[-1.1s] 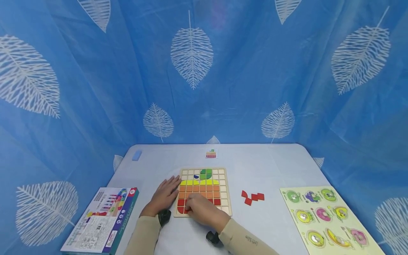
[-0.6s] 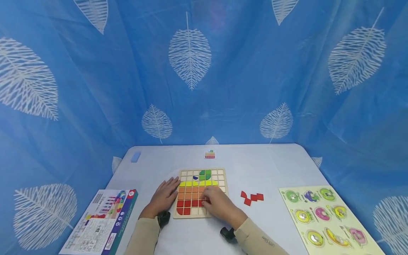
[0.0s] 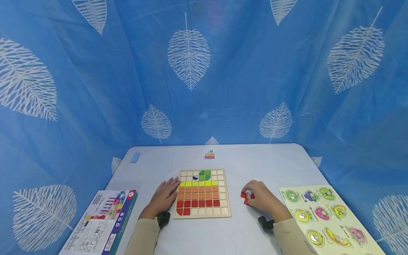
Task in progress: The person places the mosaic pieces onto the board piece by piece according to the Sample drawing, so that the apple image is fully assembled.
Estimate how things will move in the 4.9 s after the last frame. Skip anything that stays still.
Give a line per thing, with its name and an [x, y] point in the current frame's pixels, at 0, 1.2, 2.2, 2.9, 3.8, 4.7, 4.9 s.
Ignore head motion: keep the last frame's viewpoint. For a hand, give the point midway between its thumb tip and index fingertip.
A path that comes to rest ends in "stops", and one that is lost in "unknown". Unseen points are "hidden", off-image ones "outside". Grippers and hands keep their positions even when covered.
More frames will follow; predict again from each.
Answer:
red square mosaic tile: [252, 196] [249, 195] [194, 211] stops
red square mosaic tile: [246, 202] [246, 202] [246, 202] [246, 202] [247, 202] [210, 209] [201, 211]
right hand: [247, 199] [247, 197] [196, 214] [204, 208] [250, 205] [212, 212] [203, 214]

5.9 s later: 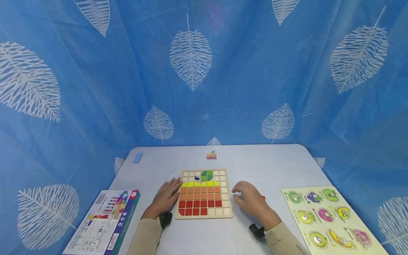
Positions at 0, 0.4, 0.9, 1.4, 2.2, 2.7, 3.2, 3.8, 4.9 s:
red square mosaic tile: [263, 198] [262, 199] [255, 200] [219, 207] [211, 211] stops
red quarter-circle mosaic tile: [245, 195] [245, 195] [245, 195] [245, 195] [245, 195] [245, 196] [244, 196] [244, 200] [243, 204]
right hand: [235, 196] [261, 204] [258, 203] [222, 210] [213, 215] [240, 198] [248, 201] [245, 202] [244, 208]

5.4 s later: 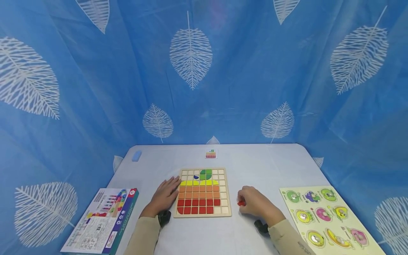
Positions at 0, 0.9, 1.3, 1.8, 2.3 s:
red quarter-circle mosaic tile: [241, 203] [219, 209] stops
right hand: [244, 207] [219, 213] [218, 214] [216, 209] [215, 210]

